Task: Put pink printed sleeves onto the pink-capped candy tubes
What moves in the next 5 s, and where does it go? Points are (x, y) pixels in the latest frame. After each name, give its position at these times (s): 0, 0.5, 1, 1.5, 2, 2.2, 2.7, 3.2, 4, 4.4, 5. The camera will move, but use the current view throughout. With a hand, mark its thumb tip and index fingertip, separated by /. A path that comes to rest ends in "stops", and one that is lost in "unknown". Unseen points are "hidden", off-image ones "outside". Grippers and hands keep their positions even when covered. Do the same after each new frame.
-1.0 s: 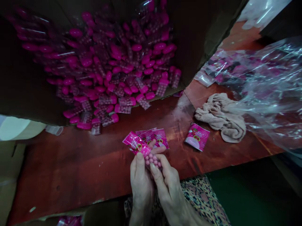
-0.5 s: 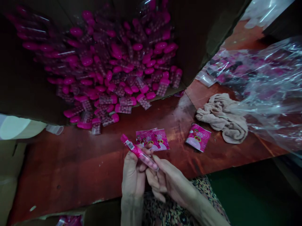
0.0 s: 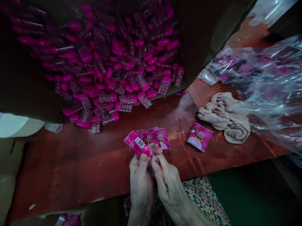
pink-capped candy tube: (153, 158) (148, 157) (149, 160) (149, 157) (149, 171) (145, 171) (148, 175) (152, 174) (153, 169) (147, 169) (148, 173)
pink printed sleeve: (136, 143) (135, 137) (139, 139) (137, 139) (137, 141) (144, 142) (142, 150) (145, 152) (136, 154) (127, 154) (132, 156)
left hand: (144, 151)/(151, 150) (139, 147)/(146, 147) (140, 150)/(150, 156) (138, 148)/(150, 152) (139, 149)/(146, 143) (138, 155)/(143, 150) (141, 164)/(143, 166) (143, 167)/(149, 168) (145, 163)/(154, 160) (133, 157)/(145, 155) (143, 162)/(155, 161)
right hand: (156, 163)/(147, 155) (146, 163)/(149, 146) (146, 165)/(145, 155) (152, 161)/(154, 158) (150, 162)/(150, 169) (144, 172)/(142, 171) (151, 181)/(147, 166) (153, 174)/(149, 173) (151, 172)/(148, 176) (143, 171)/(143, 178) (146, 173)/(141, 174)

